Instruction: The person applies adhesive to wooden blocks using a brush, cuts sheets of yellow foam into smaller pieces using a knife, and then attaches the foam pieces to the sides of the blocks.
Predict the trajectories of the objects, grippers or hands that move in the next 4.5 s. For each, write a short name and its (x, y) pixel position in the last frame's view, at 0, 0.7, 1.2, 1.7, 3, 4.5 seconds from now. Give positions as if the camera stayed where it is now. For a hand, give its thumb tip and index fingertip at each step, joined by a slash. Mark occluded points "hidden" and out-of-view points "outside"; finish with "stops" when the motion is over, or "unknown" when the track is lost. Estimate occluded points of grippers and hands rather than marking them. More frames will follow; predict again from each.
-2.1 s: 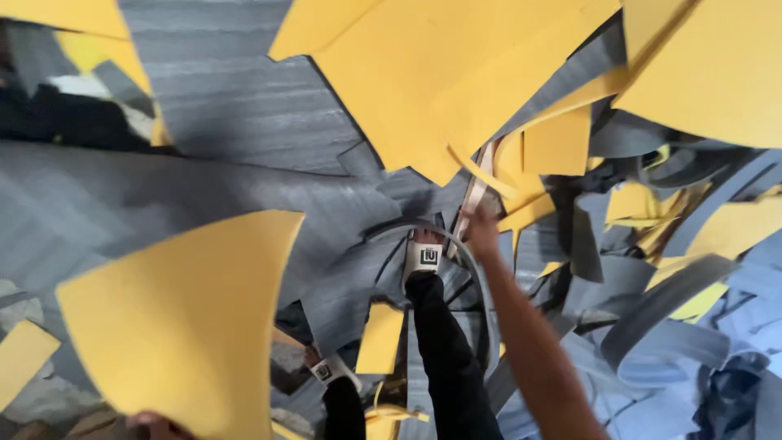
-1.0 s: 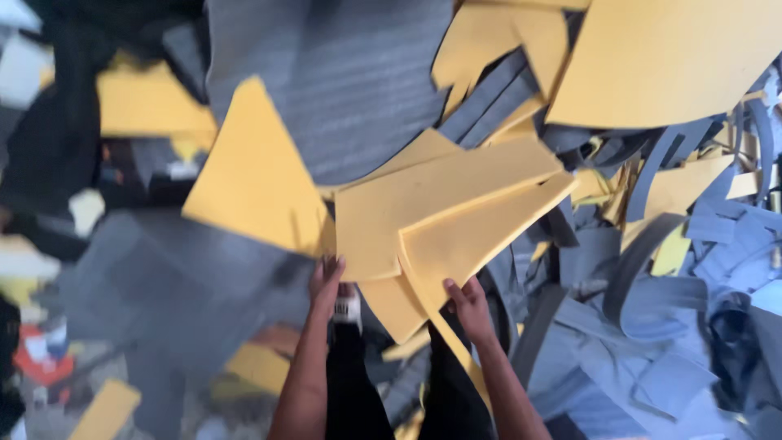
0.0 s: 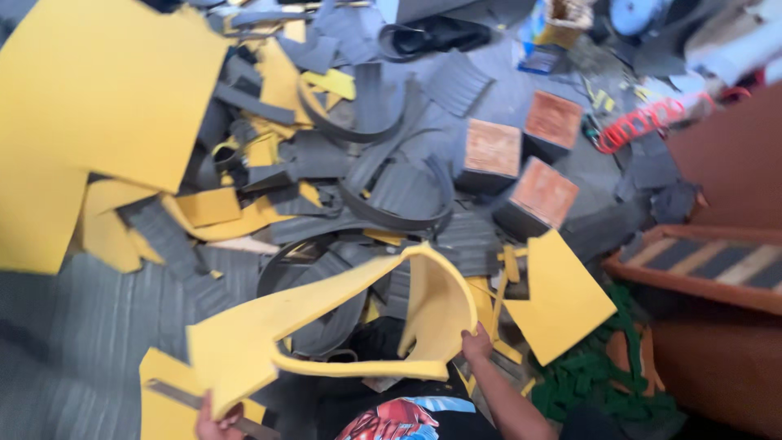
L-shaped yellow foam piece with thin tail: (250, 330) (242, 216) (289, 161) (356, 196) (459, 173) (459, 173)
wide yellow foam piece with corner tab: (437, 306) (530, 288) (660, 260) (691, 186) (571, 62) outside
long metal knife: (202, 406) (261, 293) (306, 207) hidden (563, 8) outside
left hand: (205, 384)/(224, 373) (193, 226)/(204, 200) (301, 159)/(289, 147) (439, 171)/(436, 173) (579, 11)/(576, 11) outside
right hand: (463, 327)/(469, 316) (612, 326)/(609, 307) (711, 302)/(714, 292) (765, 239)/(766, 227) (667, 146)/(644, 147) (768, 86)/outside

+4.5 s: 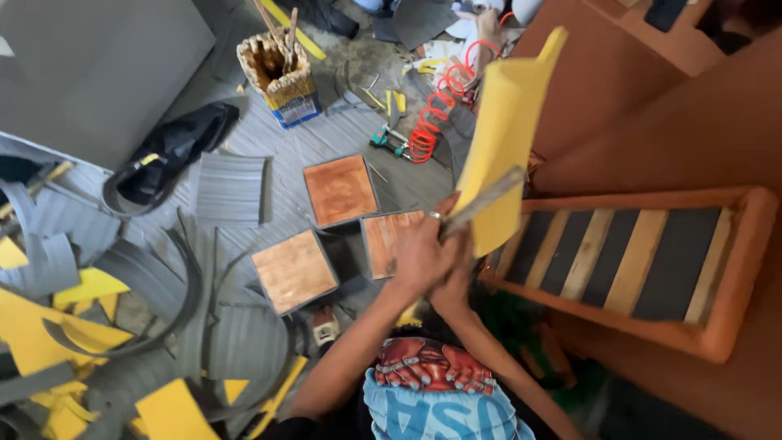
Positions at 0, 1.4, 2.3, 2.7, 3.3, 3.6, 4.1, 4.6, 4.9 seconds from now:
wide yellow foam piece with corner tab: (503, 141) (418, 238) (415, 242) (404, 239) (406, 241) (400, 237) (406, 234) (409, 239) (400, 250)
long metal knife: (477, 204) (373, 287) (370, 288) (361, 284) (373, 286) (353, 268) (352, 249) (371, 272) (371, 275)
wooden block with gray foam sides: (391, 242) (391, 242) (391, 242) (391, 242) (385, 239) (375, 236) (377, 229) stops
left hand: (456, 246)/(445, 199) (390, 281)/(376, 291) (385, 285)/(377, 302) (381, 280)/(370, 292) (385, 286)/(378, 298) (368, 266)/(361, 269) (361, 251)/(358, 255) (381, 275)/(366, 274) (383, 279)/(371, 281)
right hand: (435, 252)/(456, 222) (450, 218)/(450, 211) (434, 216)/(439, 208) (418, 214)/(419, 205) (406, 224)/(405, 213) (398, 224)/(401, 213) (401, 242)/(405, 227) (419, 246)/(427, 235) (423, 241)/(432, 232)

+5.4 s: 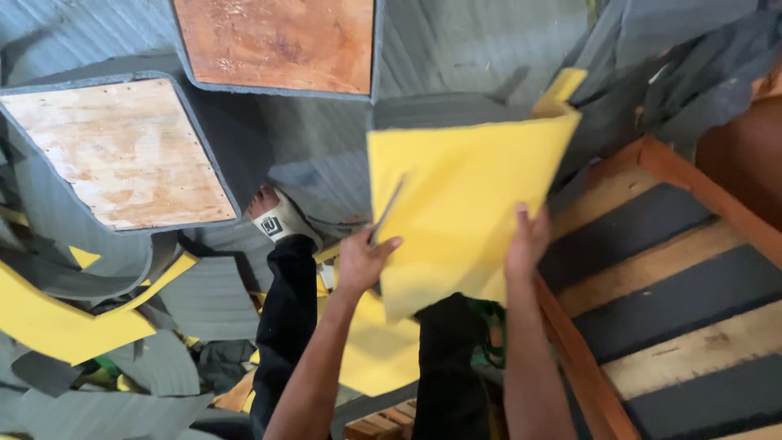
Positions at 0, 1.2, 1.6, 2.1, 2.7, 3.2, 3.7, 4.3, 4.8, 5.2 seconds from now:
wide yellow foam piece with corner tab: (464, 202) (451, 187) stops
long metal knife: (386, 211) (238, 321) (198, 316) (169, 356) (141, 339) (147, 342) (181, 389) (207, 437) (204, 351) (222, 234)
rectangular yellow foam piece: (83, 257) (83, 257) (83, 257) (83, 257) (83, 257) (126, 261) (146, 318) (167, 392) (179, 299) (180, 167)
curved gray foam strip: hidden (184, 198) (184, 198) (184, 198) outside (90, 201) (90, 240) stops
left hand: (401, 237)/(383, 225) (234, 311)/(256, 303) (189, 321)/(206, 302) (156, 358)/(163, 332) (124, 349)/(126, 323) (129, 350)/(131, 324) (168, 386)/(182, 368) (190, 429)/(208, 412) (203, 356)/(216, 342) (229, 245)/(239, 245)
right hand: (521, 204)/(527, 192) (390, 224)/(404, 181) (198, 258)/(204, 245) (189, 283)/(194, 274) (51, 213)/(59, 203) (124, 244)/(127, 241) (151, 310)/(165, 307) (149, 365)/(171, 351) (174, 221)/(164, 200) (185, 81)/(159, 60)

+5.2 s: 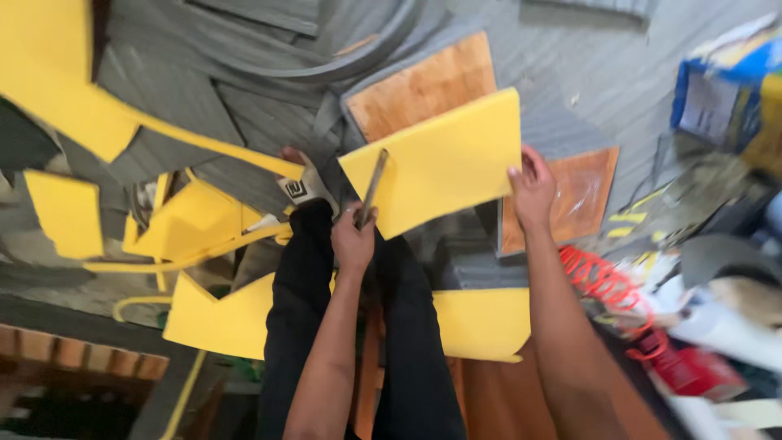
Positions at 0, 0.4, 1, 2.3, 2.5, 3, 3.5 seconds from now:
L-shaped yellow foam piece with thin tail: (49, 73) (49, 73) (49, 73) (49, 73) (49, 73) (190, 149) outside
long metal knife: (371, 192) (363, 177) (358, 175) (218, 159) (146, 164) hidden hidden
rectangular yellow foam piece: (437, 161) (438, 146) (437, 143) (422, 162) (412, 168) (431, 168) (444, 142)
left hand: (377, 212)/(364, 207) (380, 202)/(367, 200) (375, 200)/(364, 198) (229, 163)/(239, 164) (158, 160)/(178, 160) (125, 147)/(138, 150) outside
right hand: (510, 170)/(517, 148) (501, 150)/(509, 130) (502, 147)/(511, 125) (431, 140)/(469, 130) (420, 141)/(454, 134) (437, 142)/(467, 140) (413, 158)/(454, 133)

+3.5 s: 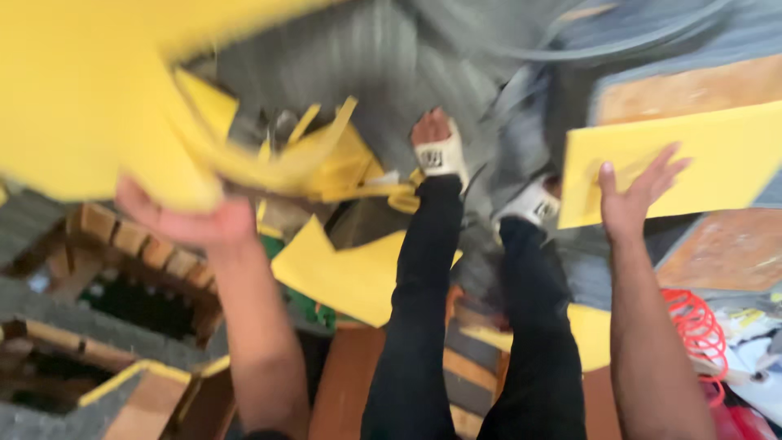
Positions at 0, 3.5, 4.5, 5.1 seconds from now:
L-shaped yellow foam piece with thin tail: (98, 86) (702, 309) (710, 301) (643, 280)
long metal knife: hidden (648, 241) (651, 241) (520, 235)
rectangular yellow foam piece: (672, 165) (694, 181) stops
left hand: (124, 177)/(136, 136) (642, 261)/(619, 251) (645, 257)/(627, 242) (513, 242)/(507, 232)
right hand: (609, 168)/(672, 154) (752, 280)/(755, 285) (671, 265)/(733, 269) (634, 257)/(690, 248)

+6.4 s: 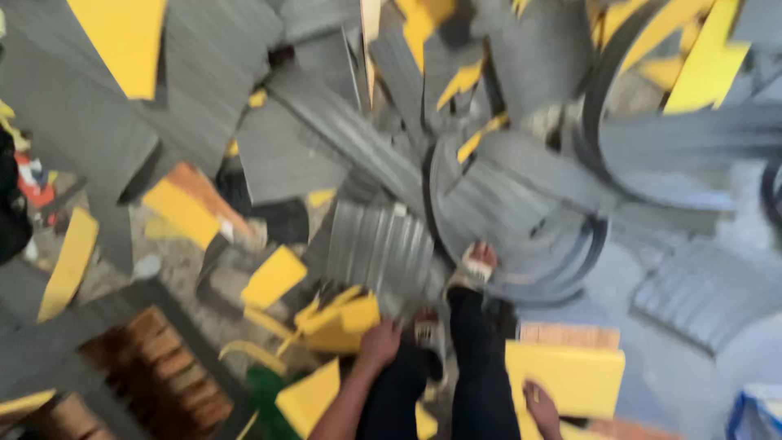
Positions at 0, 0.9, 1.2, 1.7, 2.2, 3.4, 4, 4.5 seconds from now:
long metal knife: (365, 310) (388, 158) (376, 138) (335, 78) (415, 128) (631, 307) (608, 308) (610, 317)
square yellow foam piece: (481, 137) (481, 137) (477, 143) (494, 118) (449, 266) (542, 316) (558, 315) (559, 318)
left hand: (401, 323)/(398, 323) (376, 163)/(370, 170) (357, 148)/(351, 157) (340, 74)/(348, 90) (402, 146)/(403, 148) (602, 308)/(616, 299) (586, 313)/(598, 291) (590, 321)/(608, 312)
right hand: (521, 363)/(525, 357) (476, 113)/(472, 110) (448, 98)/(451, 98) (472, 121)/(486, 125) (457, 286)/(461, 290) (477, 334)/(481, 331) (510, 336)/(507, 343) (505, 331)/(497, 340)

